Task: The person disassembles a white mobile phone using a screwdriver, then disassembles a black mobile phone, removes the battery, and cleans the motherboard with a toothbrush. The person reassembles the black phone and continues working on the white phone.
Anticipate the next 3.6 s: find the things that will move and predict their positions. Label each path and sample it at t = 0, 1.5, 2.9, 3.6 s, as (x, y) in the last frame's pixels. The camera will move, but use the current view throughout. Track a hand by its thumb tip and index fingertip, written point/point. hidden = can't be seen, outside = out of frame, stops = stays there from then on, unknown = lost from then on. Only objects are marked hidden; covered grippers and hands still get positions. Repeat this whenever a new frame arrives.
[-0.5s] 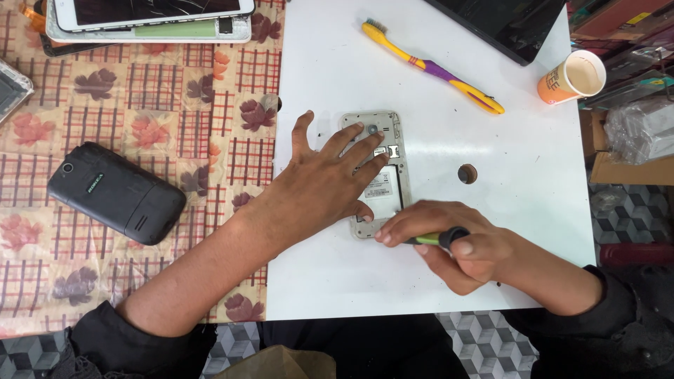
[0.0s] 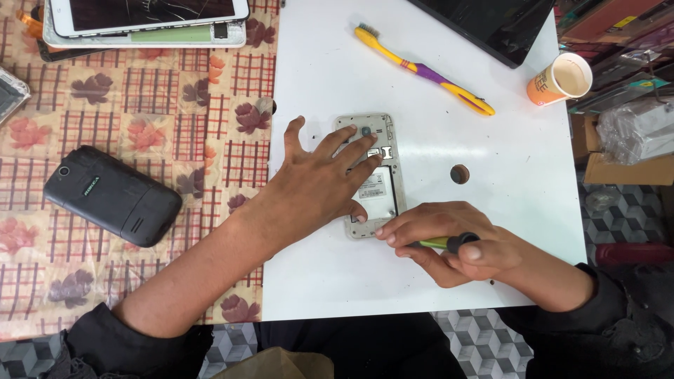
white phone with back cover off: (370, 176) (369, 170) (385, 187) hidden
green and black screwdriver: (434, 243) (509, 214) (417, 239) (412, 273)
left hand: (358, 218)/(371, 163) (362, 225)/(373, 214) (370, 211)/(374, 158) unknown
right hand: (401, 256)/(407, 239) (505, 237)/(466, 200) (395, 246)/(420, 250) (425, 302)/(397, 265)

